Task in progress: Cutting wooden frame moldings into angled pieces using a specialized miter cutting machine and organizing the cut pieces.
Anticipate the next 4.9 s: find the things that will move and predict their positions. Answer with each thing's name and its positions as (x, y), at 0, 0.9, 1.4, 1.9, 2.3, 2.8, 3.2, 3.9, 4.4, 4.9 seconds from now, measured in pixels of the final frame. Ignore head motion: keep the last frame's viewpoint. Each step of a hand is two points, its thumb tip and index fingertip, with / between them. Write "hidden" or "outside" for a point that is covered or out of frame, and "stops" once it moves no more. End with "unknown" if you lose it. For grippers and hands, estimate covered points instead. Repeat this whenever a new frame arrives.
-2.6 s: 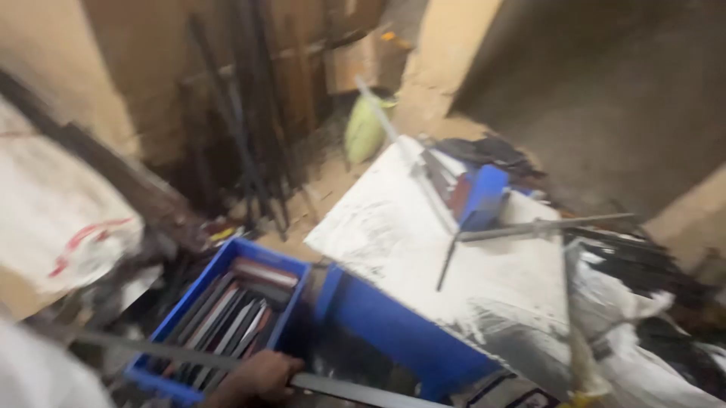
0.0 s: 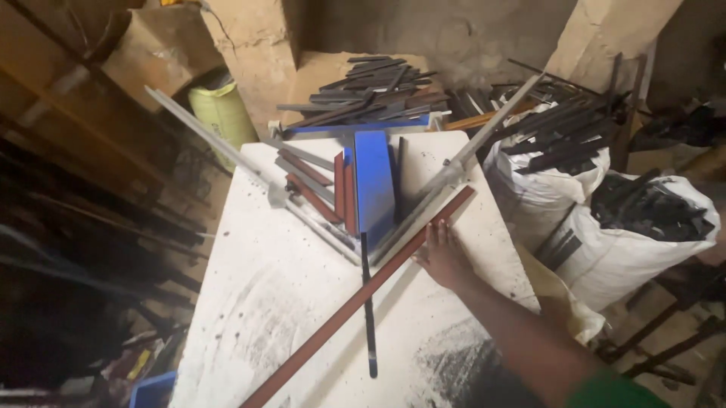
long red-brown molding strip: (357, 299) (366, 294) (369, 293) (371, 310) (338, 329) (329, 337) (325, 374) (357, 313) (333, 325) (285, 391)
right hand: (414, 260)/(430, 225) (410, 258)/(418, 237) (412, 255)/(419, 239) (406, 270)/(420, 246) (401, 267)/(414, 240) (403, 273)/(415, 246) (417, 329)/(416, 299) (405, 262)/(414, 249) (399, 258)/(420, 225) (419, 293)/(423, 265)

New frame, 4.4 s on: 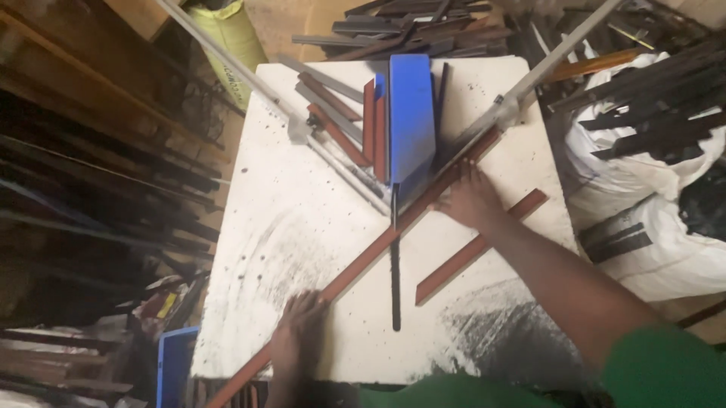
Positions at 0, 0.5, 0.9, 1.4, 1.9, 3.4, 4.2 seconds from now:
long red-brown molding strip: (354, 270) (303, 329) (363, 305) (382, 255) (348, 278) (354, 284) (320, 301)
short red-brown molding piece: hidden (464, 233) (486, 269) stops
left hand: (315, 314)/(321, 301) (315, 325)/(325, 306) (386, 291)/(396, 274) (305, 342)/(305, 318) (307, 327)/(313, 308) (307, 339)/(310, 320) (302, 329)/(308, 306)
right hand: (431, 206)/(459, 170) (450, 247)/(458, 216) (405, 297)/(413, 259) (443, 215)/(456, 192) (426, 216)/(456, 177) (427, 228)/(451, 197) (419, 221)/(446, 182)

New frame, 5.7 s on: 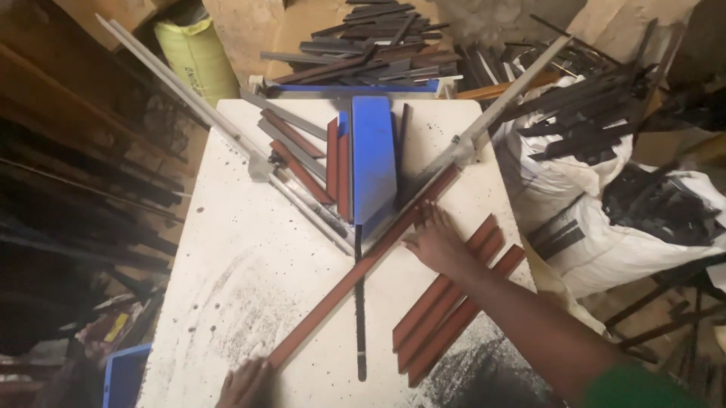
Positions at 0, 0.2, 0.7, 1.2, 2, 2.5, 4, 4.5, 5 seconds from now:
long red-brown molding strip: (343, 289) (323, 301) (295, 324) (266, 371) (340, 292) (309, 314) (349, 286) (309, 315) (260, 365)
left hand: (272, 389)/(270, 355) (266, 376)/(269, 351) (253, 365)/(273, 341) (283, 367)/(292, 353) (268, 393)/(262, 359) (266, 364)/(277, 346) (281, 378)/(280, 348) (273, 361)/(281, 341) (270, 373)/(281, 342)
right hand: (404, 242)/(422, 208) (398, 242)/(424, 208) (395, 241)/(423, 205) (426, 306)/(437, 269) (400, 247)/(419, 207) (395, 240)/(424, 206) (405, 239)/(428, 208) (402, 234)/(431, 203) (415, 277)/(428, 242)

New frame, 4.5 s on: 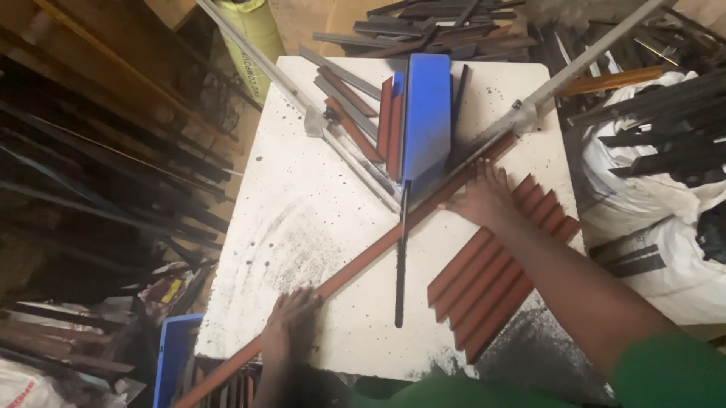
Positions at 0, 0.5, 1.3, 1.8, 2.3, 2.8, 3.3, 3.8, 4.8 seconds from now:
long red-brown molding strip: (344, 274) (296, 314) (379, 251) (367, 253) (312, 301) (379, 267) (436, 200) (441, 193) (385, 257)
short red-brown molding piece: hidden hidden hidden hidden (460, 197) (469, 233) stops
left hand: (307, 312)/(316, 294) (304, 322)/(316, 296) (311, 339)/(313, 300) (310, 333)/(317, 293) (309, 325)/(320, 294) (368, 280)/(373, 263) (301, 297)/(298, 289) (285, 297)/(283, 282) (289, 292)/(286, 284)
right hand: (441, 205)/(475, 175) (451, 248)/(467, 214) (446, 210)/(464, 179) (435, 210)/(465, 175) (434, 228)/(454, 204) (414, 284)/(425, 248) (447, 206)/(461, 186) (431, 212)/(464, 186) (402, 271)/(397, 251)

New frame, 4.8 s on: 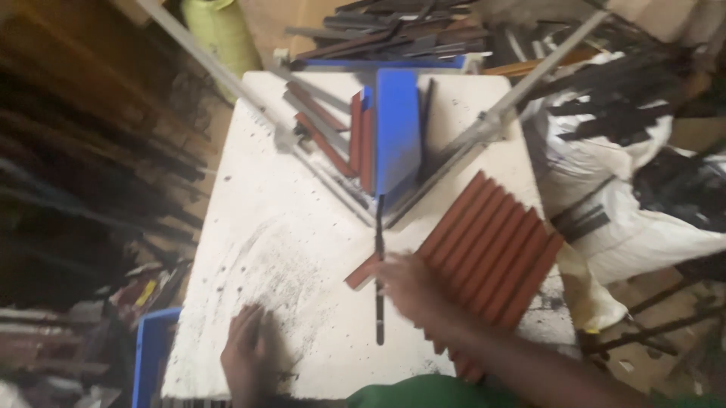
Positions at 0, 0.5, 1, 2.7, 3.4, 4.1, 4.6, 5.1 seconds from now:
long red-brown molding strip: (363, 272) (350, 284) hidden hidden hidden hidden hidden hidden
short red-brown molding piece: (449, 249) (449, 249) (449, 249) (449, 249) (433, 227) (339, 236) (325, 190) (315, 187)
short red-brown molding piece: (440, 238) (440, 238) (440, 238) (320, 193) (301, 186) (199, 307) stops
right hand: (382, 285)/(375, 265) (365, 279)/(358, 281) (540, 251)/(549, 240) (533, 271)/(532, 259) (473, 202)/(458, 186) (407, 242)/(405, 232) (515, 247)/(514, 240) (531, 252)/(528, 241)

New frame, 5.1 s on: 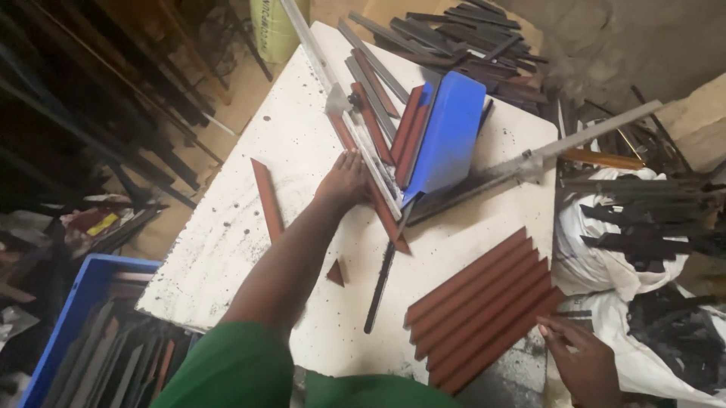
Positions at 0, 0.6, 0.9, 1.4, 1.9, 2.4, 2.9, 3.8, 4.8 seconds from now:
short red-brown molding piece: (472, 290) (472, 290) (472, 290) (472, 290) (472, 290) (461, 291) (438, 262) (370, 194) (287, 259)
short red-brown molding piece: (466, 278) (465, 295) (417, 246) (367, 204) (372, 185) (353, 177) (273, 268) (272, 261) (272, 261)
short red-brown molding piece: (369, 184) (297, 214) (266, 276) (259, 257) stops
left hand: (373, 206)/(362, 158) (323, 232)/(314, 195) (303, 282)/(296, 251) (363, 200)/(359, 177) (371, 211)/(358, 156) (361, 207)/(349, 158) (289, 276)/(292, 250) (377, 224)/(358, 168) (302, 280)/(295, 239)
right hand: (541, 330)/(541, 318) (511, 271)/(505, 257) (468, 276)/(469, 264) (504, 302)/(501, 287) (545, 333)/(546, 315) (498, 273)/(492, 258) (487, 282)/(488, 271) (526, 345)/(526, 331) (527, 292)/(528, 283)

